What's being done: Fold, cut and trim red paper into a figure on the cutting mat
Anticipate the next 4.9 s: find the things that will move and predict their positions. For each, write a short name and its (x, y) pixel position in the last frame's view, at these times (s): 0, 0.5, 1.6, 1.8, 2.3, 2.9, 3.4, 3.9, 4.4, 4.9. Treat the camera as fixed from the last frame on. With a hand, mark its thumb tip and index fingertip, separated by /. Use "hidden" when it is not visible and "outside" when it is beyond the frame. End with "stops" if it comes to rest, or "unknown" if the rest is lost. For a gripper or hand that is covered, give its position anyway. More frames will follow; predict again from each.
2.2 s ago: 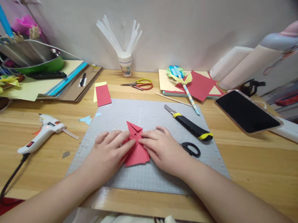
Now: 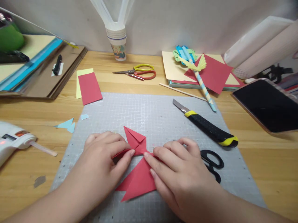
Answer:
left hand: (133, 150)/(131, 157) (133, 150)/(131, 157) (137, 155)/(134, 159) (137, 156)/(134, 159) (136, 158)/(137, 159) (136, 151)/(134, 157) (138, 154)/(134, 159) (133, 157)/(138, 157) (133, 169)/(138, 165) (130, 152)/(130, 155)
right hand: (151, 168)/(145, 160) (151, 166)/(144, 155) (162, 171)/(154, 174) (162, 173)/(155, 177) (160, 170)/(149, 171) (166, 169)/(157, 174) (168, 167)/(157, 175) (169, 162)/(162, 171) (163, 179)/(150, 176) (165, 166)/(152, 171)

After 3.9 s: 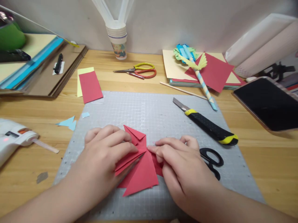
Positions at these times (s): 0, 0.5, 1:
left hand: (133, 154)/(138, 154) (133, 166)/(138, 162) (130, 149)/(130, 153)
right hand: (169, 159)/(161, 168) (162, 176)/(149, 173) (165, 163)/(152, 168)

